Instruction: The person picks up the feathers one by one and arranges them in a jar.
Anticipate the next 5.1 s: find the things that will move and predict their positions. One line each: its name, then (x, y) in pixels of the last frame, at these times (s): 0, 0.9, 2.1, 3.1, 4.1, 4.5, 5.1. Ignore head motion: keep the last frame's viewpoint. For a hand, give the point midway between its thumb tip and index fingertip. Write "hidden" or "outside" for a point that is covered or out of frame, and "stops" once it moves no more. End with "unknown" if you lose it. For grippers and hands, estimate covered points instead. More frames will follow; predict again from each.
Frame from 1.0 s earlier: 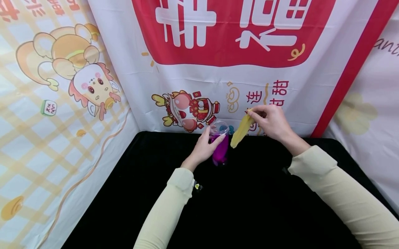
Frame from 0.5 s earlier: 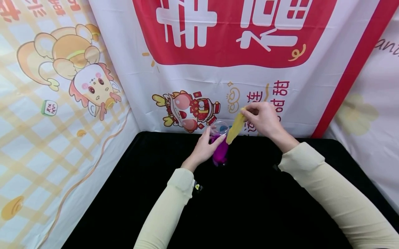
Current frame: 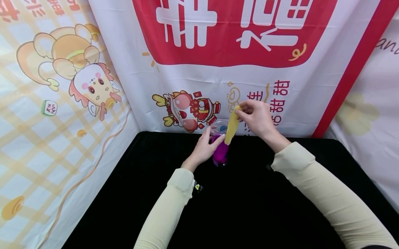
yellow feather: (233, 126) (229, 117) (223, 123) (221, 137) (220, 145) stops
right hand: (233, 109) (231, 99) (223, 106) (217, 121) (216, 127) stops

